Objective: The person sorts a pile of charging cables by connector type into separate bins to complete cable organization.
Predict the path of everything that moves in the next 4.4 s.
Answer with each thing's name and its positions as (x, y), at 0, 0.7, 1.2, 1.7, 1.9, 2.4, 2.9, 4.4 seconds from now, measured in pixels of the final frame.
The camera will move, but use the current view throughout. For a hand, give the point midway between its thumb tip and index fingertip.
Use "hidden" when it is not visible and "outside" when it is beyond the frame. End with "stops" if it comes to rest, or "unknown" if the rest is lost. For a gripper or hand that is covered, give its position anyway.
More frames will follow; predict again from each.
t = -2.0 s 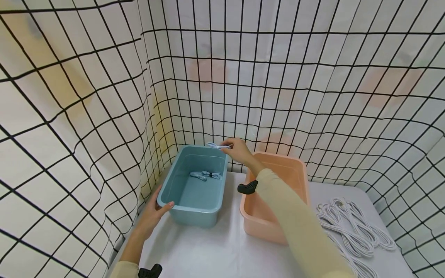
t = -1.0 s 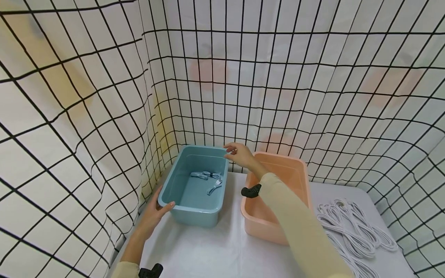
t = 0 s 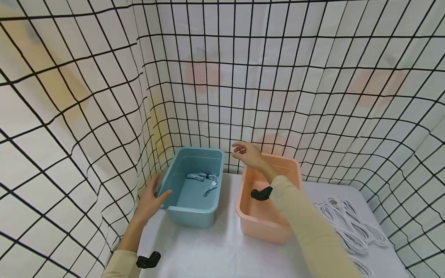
left hand: (168, 181) (192, 171) (213, 175) (235, 183) (245, 191) (253, 200) stops
right hand: (235, 149) (252, 149) (265, 150) (285, 158) (293, 163) (310, 176) (320, 191) (330, 252)

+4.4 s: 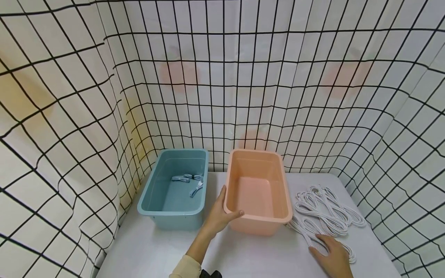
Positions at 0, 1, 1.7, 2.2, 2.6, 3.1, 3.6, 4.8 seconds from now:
white coiled cable: (310, 236) (310, 235) (314, 228) (320, 221) (322, 212) (325, 201) (318, 185) (282, 167)
right hand: (314, 238) (316, 240) (322, 236) (329, 229) (330, 222) (335, 210) (327, 191) (291, 172)

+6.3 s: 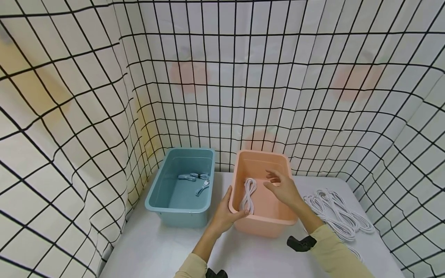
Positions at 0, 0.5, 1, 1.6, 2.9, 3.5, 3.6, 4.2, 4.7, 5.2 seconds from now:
white coiled cable: (349, 252) (349, 252) (349, 252) (349, 252) (329, 237) (328, 237) (328, 237) (330, 230) (329, 218) (328, 204)
right hand: (268, 175) (277, 177) (286, 180) (301, 187) (334, 237) (335, 244) (334, 244) (337, 238) (335, 226) (335, 211)

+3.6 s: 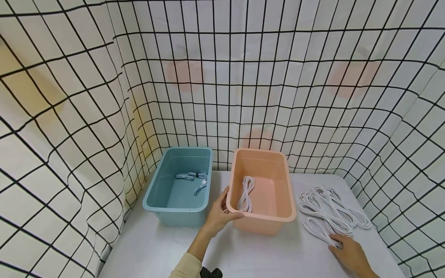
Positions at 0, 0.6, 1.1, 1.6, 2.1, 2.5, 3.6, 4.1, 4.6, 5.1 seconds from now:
white coiled cable: (325, 233) (327, 227) (326, 215) (325, 201) (316, 184) (303, 173) (252, 193) stops
right hand: (332, 241) (335, 234) (332, 222) (332, 207) (324, 191) (310, 179) (281, 166) (283, 169) (293, 174) (310, 180)

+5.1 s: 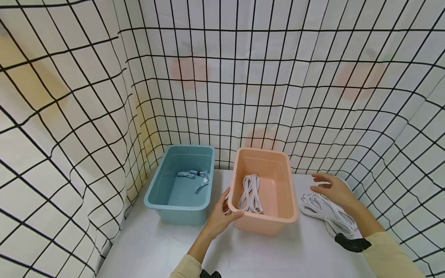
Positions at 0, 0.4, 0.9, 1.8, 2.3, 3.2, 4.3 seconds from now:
white coiled cable: (325, 214) (325, 214) (325, 214) (319, 211) (322, 214) (323, 183) (293, 163)
right hand: (312, 181) (320, 195) (328, 212) (329, 218) (329, 216) (329, 185) (299, 164)

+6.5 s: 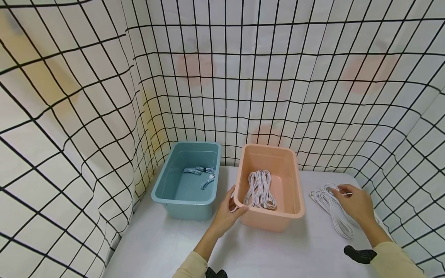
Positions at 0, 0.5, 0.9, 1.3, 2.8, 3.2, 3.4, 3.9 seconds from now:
white coiled cable: (332, 212) (332, 212) (332, 212) (332, 209) (336, 203) (336, 197) (336, 192) (337, 184)
right hand: (337, 189) (341, 197) (339, 209) (341, 221) (348, 212) (350, 204) (351, 199) (350, 189)

